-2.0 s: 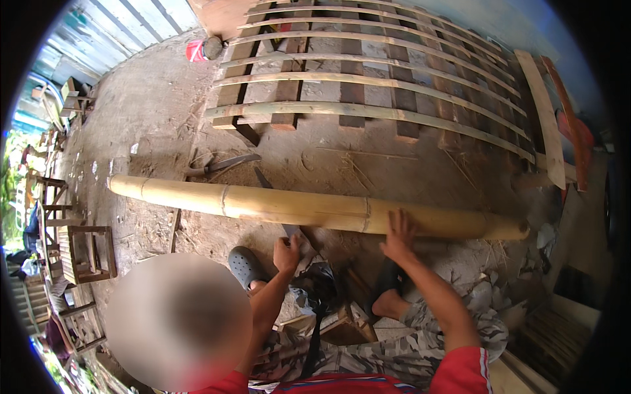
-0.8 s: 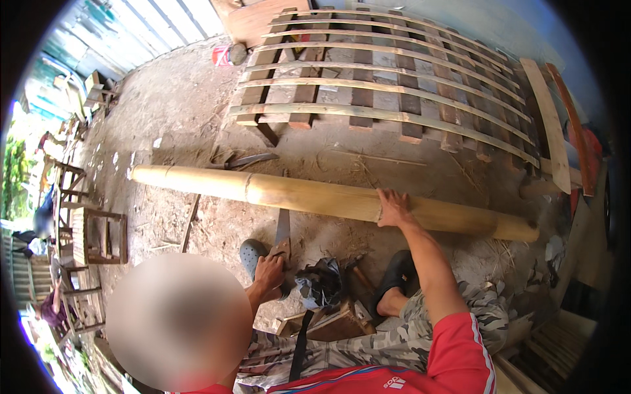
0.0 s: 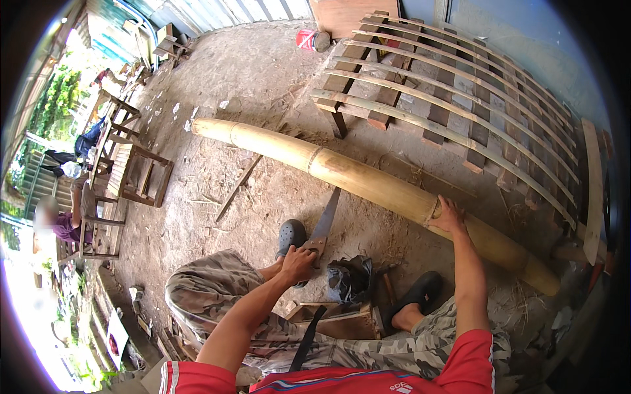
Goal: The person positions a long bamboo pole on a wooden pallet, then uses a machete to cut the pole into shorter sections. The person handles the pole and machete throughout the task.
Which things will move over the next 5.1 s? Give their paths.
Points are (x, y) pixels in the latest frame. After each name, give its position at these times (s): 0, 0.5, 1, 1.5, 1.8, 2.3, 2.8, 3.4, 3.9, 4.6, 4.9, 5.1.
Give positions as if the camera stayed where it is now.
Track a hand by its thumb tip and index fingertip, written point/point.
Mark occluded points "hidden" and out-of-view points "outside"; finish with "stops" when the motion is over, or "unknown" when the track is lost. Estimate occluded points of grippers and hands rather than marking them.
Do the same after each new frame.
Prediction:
long bamboo pole: (380, 187) (373, 191) (378, 207) (404, 205) stops
hand saw with wooden handle: (323, 225) (308, 246) (298, 253) (444, 266) (462, 281) (479, 301) (470, 313) (467, 302) (457, 300) (457, 301) (458, 297) (463, 302)
large white stone slab: hidden hidden hidden hidden (484, 355) (484, 355) (484, 355) (488, 356) (488, 354) (471, 349) (466, 352) (466, 352)
left hand: (311, 270)/(313, 258) (298, 283)/(290, 276) (266, 296)/(264, 293) (411, 288)/(408, 278) (430, 297)/(429, 287) (428, 311)/(430, 307) (430, 308)/(436, 306) (428, 296)/(434, 292) (429, 298)/(428, 287) (431, 294)/(425, 286) (434, 289)/(428, 279) (438, 295)/(430, 286)
right hand: (429, 227)/(440, 195) (422, 230)/(435, 200) (417, 242)/(428, 221) (421, 261)/(438, 260) (439, 273)/(445, 277) (449, 319)/(446, 324) (456, 348)/(452, 361) (466, 336)/(468, 361) (468, 335)/(471, 361) (443, 331)/(457, 351) (476, 358)/(464, 371) (481, 378)/(466, 370)

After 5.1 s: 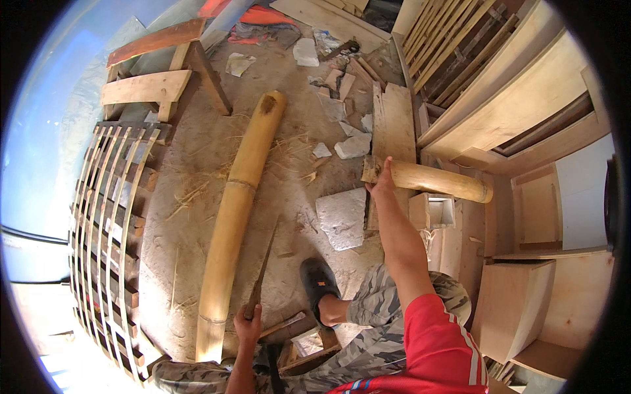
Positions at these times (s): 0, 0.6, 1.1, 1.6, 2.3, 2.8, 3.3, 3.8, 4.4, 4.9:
long bamboo pole: (215, 295) (215, 295) (215, 295) (215, 295) (215, 295) (215, 295) (215, 295) (215, 295) (226, 314) (230, 313)
hand saw with wooden handle: (262, 271) (242, 277) (209, 330) (192, 353) (196, 334) (254, 246) (315, 218) (300, 227) stops
short bamboo section: (430, 179) (403, 172) (326, 223) (264, 235) (268, 246) (270, 241) (269, 237) (283, 244) (304, 255) (305, 261)
left hand: (258, 304)/(255, 308) (247, 298)/(244, 295) (231, 313)/(229, 311) (217, 337)/(221, 339) (249, 333)/(243, 330) (300, 295)/(273, 280) (292, 294)/(263, 283) (293, 315)/(276, 303) (206, 334)/(227, 330) (204, 311)/(231, 321)
right hand: (390, 157)/(385, 177) (371, 161)/(369, 165) (297, 236)/(303, 228) (258, 275)/(280, 253) (250, 287)/(260, 281) (284, 246)/(293, 244) (337, 228)/(350, 226) (277, 244)/(293, 236) (290, 255)/(301, 245) (293, 265)/(307, 244)

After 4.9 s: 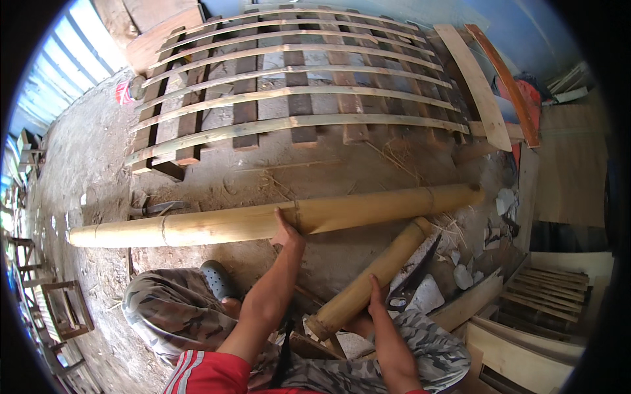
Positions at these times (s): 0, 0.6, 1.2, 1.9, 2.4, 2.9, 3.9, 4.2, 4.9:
long bamboo pole: (264, 222) (271, 236) (306, 226) (287, 205) (305, 205) (295, 209) (310, 225) (331, 225) (316, 226)
short bamboo section: (373, 281) (354, 252) (340, 240) (342, 227) (350, 223) (350, 234) stops
left hand: (278, 208)/(270, 235) (271, 218)/(278, 221) (309, 207)/(311, 218) (243, 193)/(245, 202) (259, 209)/(261, 207) (262, 206)/(221, 220) (271, 239)/(270, 201) (288, 239)/(283, 197) (288, 237)/(281, 196)
right hand: (371, 276)/(384, 274) (347, 251)/(365, 241) (328, 258)/(356, 247) (332, 281)/(360, 258) (339, 268)/(366, 247) (339, 224)/(350, 184) (355, 232)/(374, 210) (391, 279)/(402, 278) (404, 283)/(406, 288)

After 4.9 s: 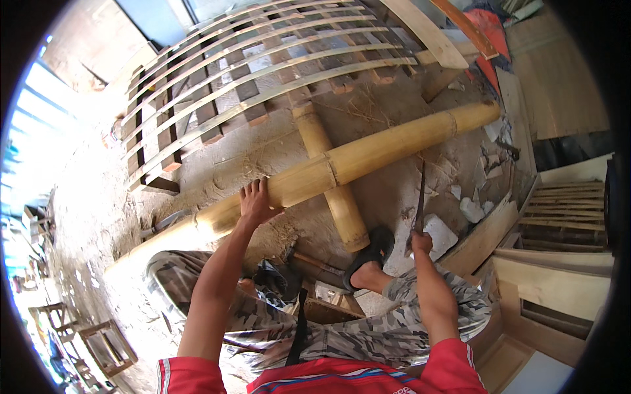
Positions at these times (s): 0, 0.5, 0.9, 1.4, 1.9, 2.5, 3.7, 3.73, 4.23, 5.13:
hand saw with wooden handle: (419, 212) (455, 185) (333, 204) (331, 216) (331, 209) (312, 216) (305, 219) (305, 219) (303, 214) (296, 203)
left hand: (282, 211)/(265, 176) (295, 203)/(273, 174) (292, 189)/(275, 174) (289, 193)/(272, 177) (286, 194)/(272, 181) (293, 190)/(272, 181) (288, 188)/(271, 181) (289, 188)/(272, 181) (291, 183)/(275, 178) (289, 181)/(271, 181)
right hand: (413, 232)/(418, 238) (458, 202)/(455, 212) (363, 239)/(363, 247) (359, 249)/(358, 261) (358, 253)/(355, 264) (332, 258)/(333, 267) (321, 255)/(324, 243) (324, 255)/(326, 242) (322, 251)/(324, 239) (311, 240)/(315, 228)

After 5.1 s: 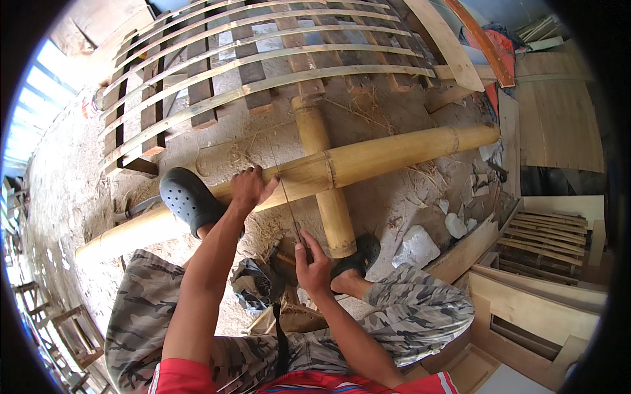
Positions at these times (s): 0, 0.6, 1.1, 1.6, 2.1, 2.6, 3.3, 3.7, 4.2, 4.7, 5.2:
hand saw with wooden handle: (290, 209) (290, 205) (290, 205) (317, 218) (296, 216) (288, 208) (293, 216) (295, 207) (295, 210) (294, 214) (297, 224)
right hand: (300, 247)/(304, 234) (299, 250)/(303, 235) (300, 248)/(304, 232) (329, 279)/(336, 260) (307, 271)/(315, 251) (289, 250)/(298, 232) (301, 269)/(308, 247) (297, 238)/(303, 218) (298, 243)/(304, 222) (302, 255)/(309, 232) (301, 257)/(307, 234)

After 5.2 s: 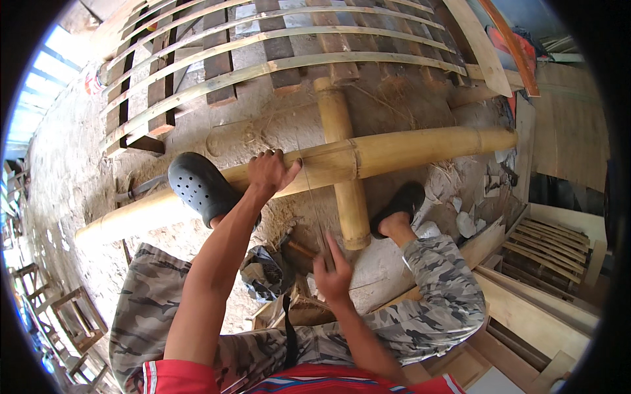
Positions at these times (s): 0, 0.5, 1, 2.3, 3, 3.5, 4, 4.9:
hand saw with wooden handle: (317, 215) (316, 220) (316, 216) (308, 189) (321, 245) (323, 242) (321, 239) (308, 192)
left hand: (298, 160)/(276, 158) (298, 159)/(276, 159) (299, 161)/(277, 158) (298, 159)/(275, 157) (298, 161)/(275, 157) (295, 157)/(275, 158) (290, 156)/(276, 158) (287, 151)/(275, 158)
right hand: (320, 250)/(327, 226) (321, 258)/(329, 234) (323, 259)/(330, 235) (315, 237)/(323, 212) (326, 290)/(332, 263) (328, 285)/(335, 258) (325, 285)/(332, 260) (317, 242)/(324, 216)

